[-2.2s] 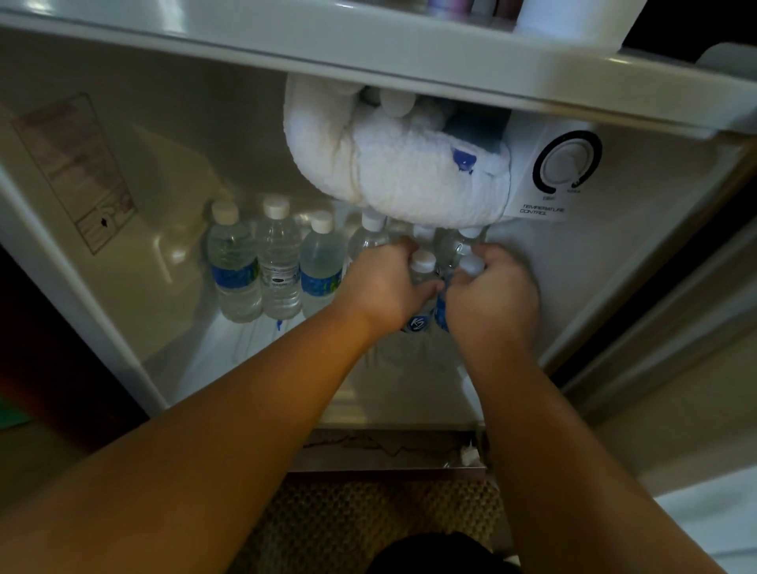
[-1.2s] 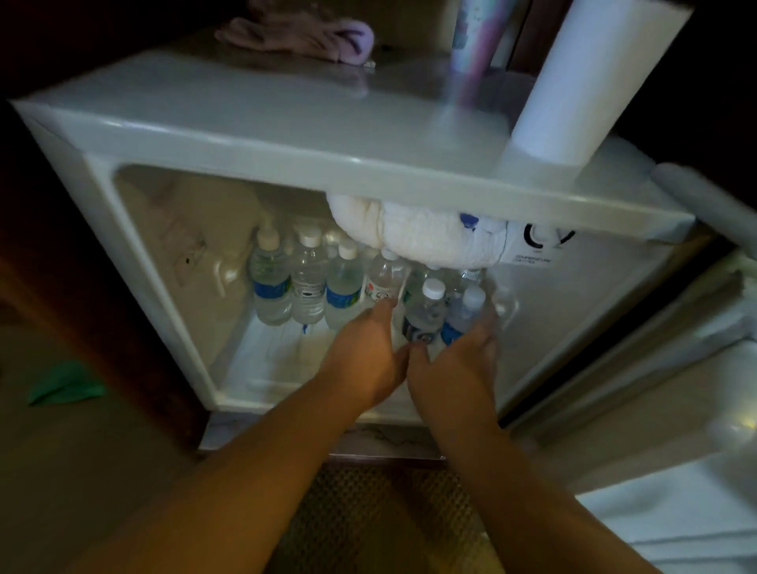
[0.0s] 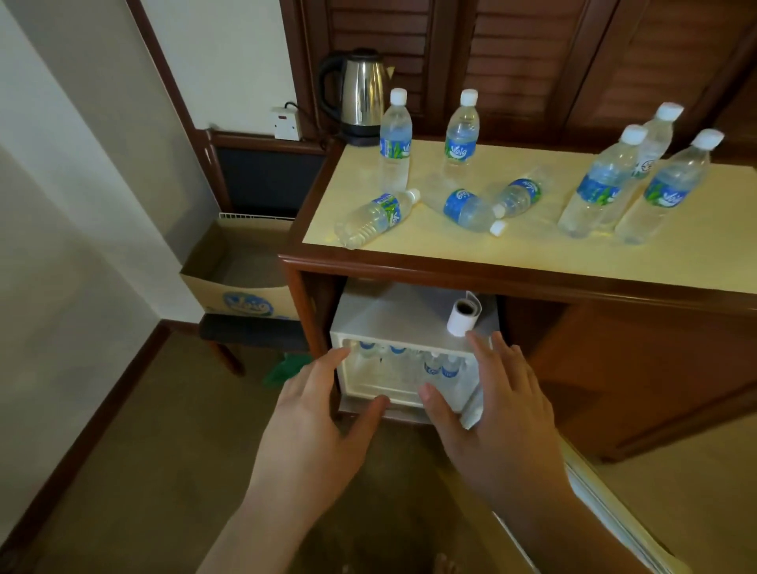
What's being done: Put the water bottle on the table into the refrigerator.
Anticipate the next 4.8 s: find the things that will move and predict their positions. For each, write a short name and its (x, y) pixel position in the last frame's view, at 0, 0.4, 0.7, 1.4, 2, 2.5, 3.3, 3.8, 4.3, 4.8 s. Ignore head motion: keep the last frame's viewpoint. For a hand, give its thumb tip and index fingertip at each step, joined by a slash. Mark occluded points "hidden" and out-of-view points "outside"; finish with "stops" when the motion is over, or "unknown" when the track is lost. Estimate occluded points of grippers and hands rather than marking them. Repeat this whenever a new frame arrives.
water bottle with blue-green label: (377, 218) (377, 218) (377, 218) (357, 227) (353, 303) (338, 432) (361, 450) (361, 422) (366, 421) (386, 372)
water bottle with blue label: (464, 208) (464, 208) (464, 208) (464, 204) (472, 261) (402, 445) (405, 378) (409, 366) stops
left hand: (383, 410)/(347, 346) (319, 368)/(286, 304) (363, 311)/(330, 258) (429, 201)/(410, 189) (353, 284)/(348, 269) (348, 426)/(346, 417) (374, 453)/(368, 445) (369, 423)/(363, 416) (375, 421)/(370, 413) (391, 370)/(388, 365)
right hand: (426, 387)/(467, 334) (357, 364)/(418, 304) (401, 301)/(455, 258) (487, 235)/(500, 214) (496, 285)/(516, 277) (411, 451)/(416, 435) (411, 373)/(413, 368) (416, 358)/(418, 350) (393, 376)/(390, 370) (404, 331)/(409, 315)

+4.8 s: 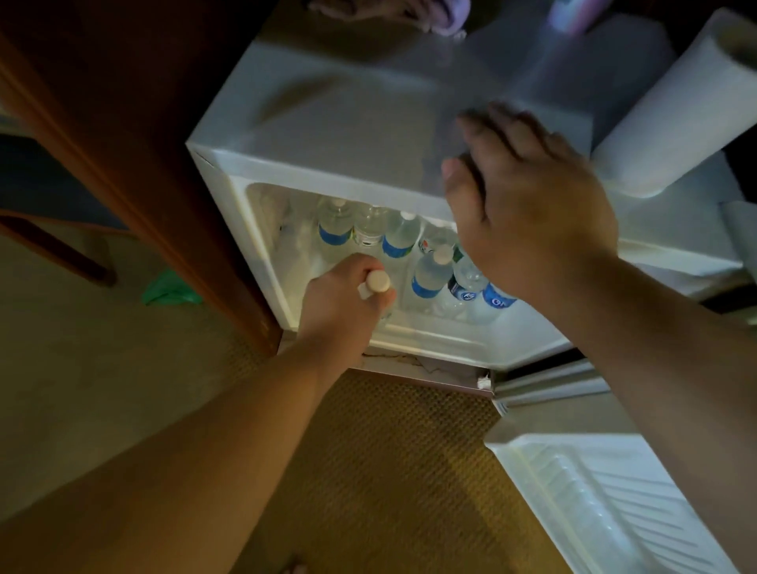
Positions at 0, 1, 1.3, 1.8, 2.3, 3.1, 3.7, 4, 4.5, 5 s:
water bottle with blue-green label: (375, 293) (402, 255) (397, 268) stops
water bottle with blue-green label: hidden hidden hidden hidden hidden hidden hidden (237, 464) (241, 391) (239, 365)
water bottle with blue-green label: hidden hidden hidden hidden hidden hidden hidden (384, 408) (354, 272) (351, 258)
left hand: (390, 289)/(383, 277) (415, 269)/(395, 226) (403, 320)/(363, 262) unknown
right hand: (460, 158)/(470, 115) (460, 156)/(471, 107) (465, 158)/(486, 107) unknown

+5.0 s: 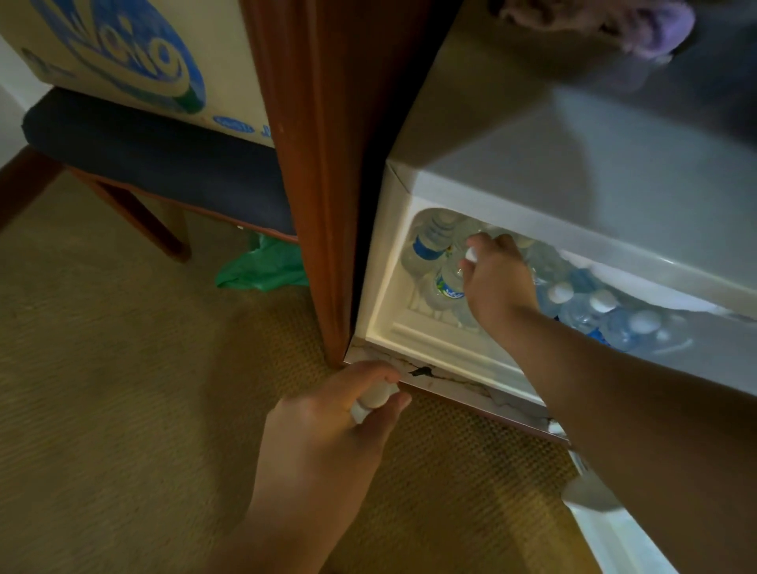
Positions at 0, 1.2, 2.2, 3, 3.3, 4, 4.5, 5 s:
water bottle with blue-green label: (373, 400) (447, 281) (431, 271) (422, 276) stops
left hand: (405, 406)/(402, 379) (474, 287)/(469, 276) (438, 260)/(432, 255) (551, 428)/(550, 337) unknown
right hand: (469, 261)/(471, 248) (696, 214)/(723, 137) (685, 216)/(685, 155) outside unknown

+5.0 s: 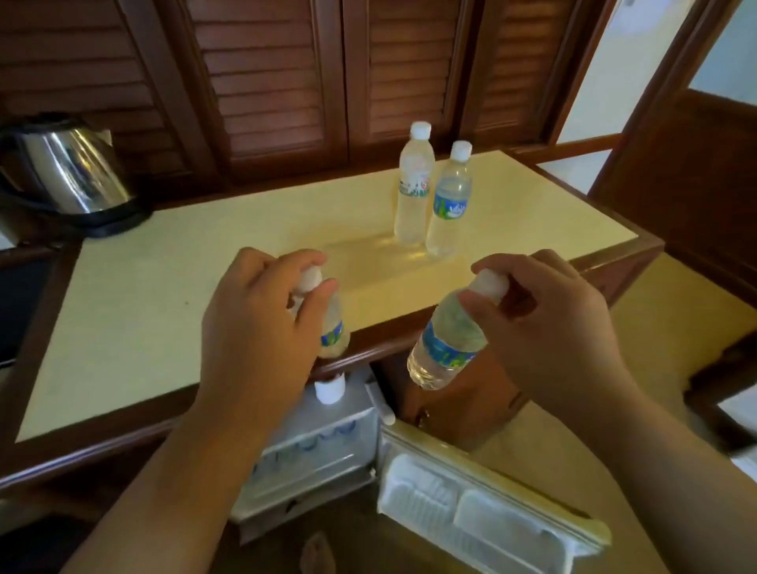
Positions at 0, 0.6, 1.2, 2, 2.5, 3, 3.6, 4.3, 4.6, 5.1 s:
water bottle with blue-green label: (324, 320) (365, 547) (386, 550) (427, 506) (433, 511) (459, 533) (467, 546) stops
water bottle with blue-green label: (453, 337) (428, 528) (436, 534) (494, 552) (500, 557) (492, 560) stops
left hand: (324, 283)/(313, 259) (367, 542)/(359, 520) (387, 545)/(382, 534) (437, 495)/(434, 483) (438, 508)/(435, 495) (470, 530)/(458, 525) (467, 557)/(452, 525) (395, 414)/(384, 386) (407, 257)/(379, 211) (428, 138)/(431, 118)
right hand: (466, 300)/(472, 275) (426, 539)/(425, 517) (440, 558)/(439, 543) (496, 544)/(501, 547) (505, 549)/(510, 556) outside (504, 525)/(508, 506) (448, 450)/(468, 400) (455, 235)/(485, 187) (448, 169)/(457, 146)

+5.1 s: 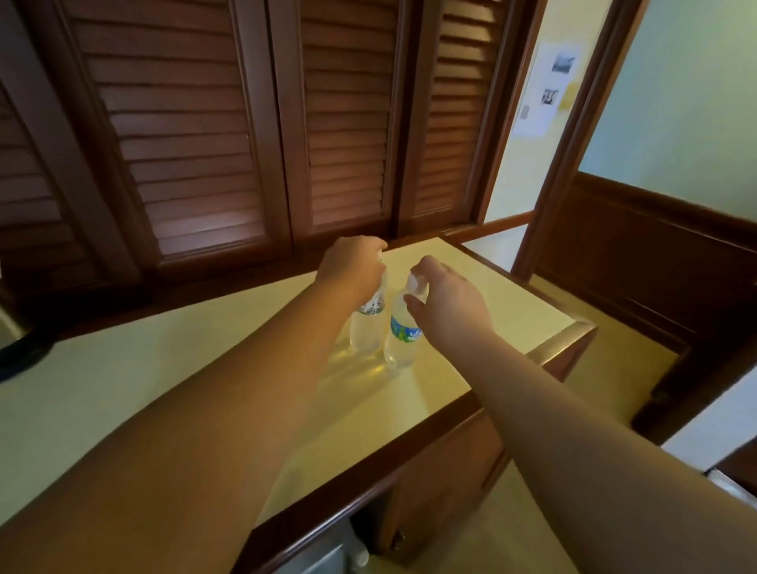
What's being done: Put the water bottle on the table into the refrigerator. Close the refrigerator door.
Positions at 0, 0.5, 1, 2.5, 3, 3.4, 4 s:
water bottle with white label: (370, 308) outside outside outside outside outside outside
water bottle with blue-green label: (406, 325) (524, 565) outside outside stops
left hand: (380, 262)/(381, 240) outside outside outside outside outside outside
right hand: (404, 295)/(411, 272) outside outside outside outside outside outside

